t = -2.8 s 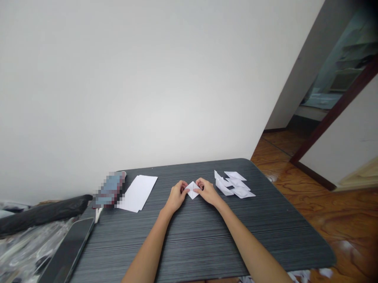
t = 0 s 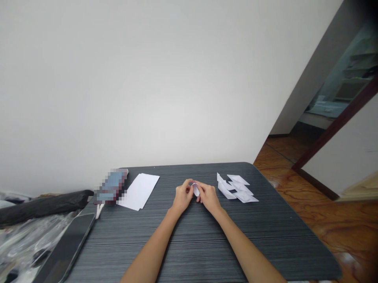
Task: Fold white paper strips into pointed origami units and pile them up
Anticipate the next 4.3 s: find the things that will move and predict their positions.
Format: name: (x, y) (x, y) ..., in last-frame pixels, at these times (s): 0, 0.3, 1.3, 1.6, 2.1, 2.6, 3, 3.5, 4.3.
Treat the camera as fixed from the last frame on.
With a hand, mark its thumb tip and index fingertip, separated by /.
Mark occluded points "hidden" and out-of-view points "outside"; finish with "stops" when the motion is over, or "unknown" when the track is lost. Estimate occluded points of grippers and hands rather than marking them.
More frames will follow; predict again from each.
left hand: (194, 186)/(195, 183) (191, 184)/(194, 185) (193, 187)/(195, 197) (198, 191)/(198, 195) (195, 191)/(198, 184) (192, 187)/(195, 185) (190, 186)/(197, 187) (194, 193)/(198, 186) (193, 192)/(198, 190)
right hand: (197, 185)/(192, 183) (199, 186)/(193, 182) (195, 189)/(195, 194) (197, 185)/(196, 190) (196, 188)/(193, 188) (196, 187)/(195, 188) (201, 187)/(199, 187) (204, 193)/(198, 187) (200, 191)/(196, 192)

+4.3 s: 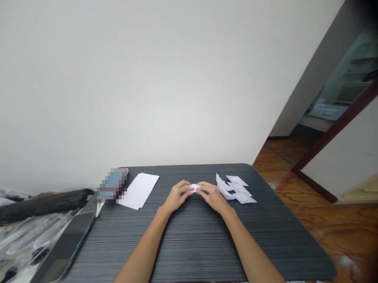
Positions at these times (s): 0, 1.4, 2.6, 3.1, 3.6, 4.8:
folded white paper boat: (194, 187) (194, 188) (193, 195) (196, 206) (195, 212) (227, 207)
left hand: (192, 192)/(197, 190) (192, 188)/(194, 188) (191, 194)/(194, 186) (172, 202)/(172, 187) (183, 219)/(191, 211) (148, 195)/(145, 194)
right hand: (199, 191)/(195, 192) (197, 187)/(197, 184) (196, 194)/(194, 196) (206, 205)/(201, 206) (203, 217)/(196, 208) (229, 200)/(228, 196)

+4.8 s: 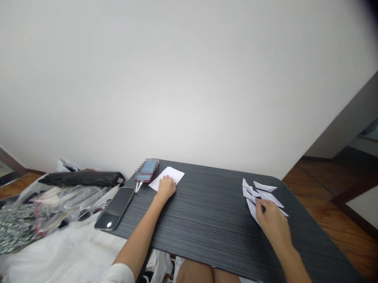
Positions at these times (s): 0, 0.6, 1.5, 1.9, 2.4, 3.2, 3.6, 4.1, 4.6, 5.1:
folded white paper boat: (253, 211) (258, 212) (267, 214) stops
white paper sheet: (167, 178) (167, 179) (214, 185) (216, 191) (216, 188) (218, 191) (219, 192) (217, 191) (211, 187) (208, 182)
left hand: (177, 183)/(173, 183) (179, 181)/(175, 180) (208, 173)/(208, 177) (215, 184)/(219, 182) (217, 182)/(217, 181) (217, 179)/(217, 179) (217, 179)/(217, 181) (214, 178)/(215, 181) (209, 175)/(210, 177) (203, 170)/(203, 172)
right hand: (258, 204)/(256, 201) (242, 191)/(238, 187) (227, 177)/(223, 179) (218, 185)/(214, 186) (226, 182)/(225, 178) (229, 181)/(228, 182) (229, 181)/(228, 182) (226, 181)/(223, 183) (217, 191)/(215, 194) (226, 185)/(220, 183)

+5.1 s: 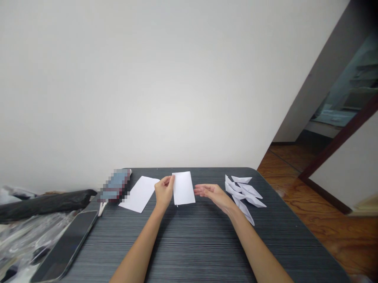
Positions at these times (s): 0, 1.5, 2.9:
white paper sheet: (184, 188) (197, 187) (204, 196)
left hand: (174, 177)/(176, 179) (192, 190)/(192, 180) (195, 190)/(196, 189)
right hand: (200, 190)/(195, 187) (204, 183)/(203, 183) (204, 184)/(208, 188)

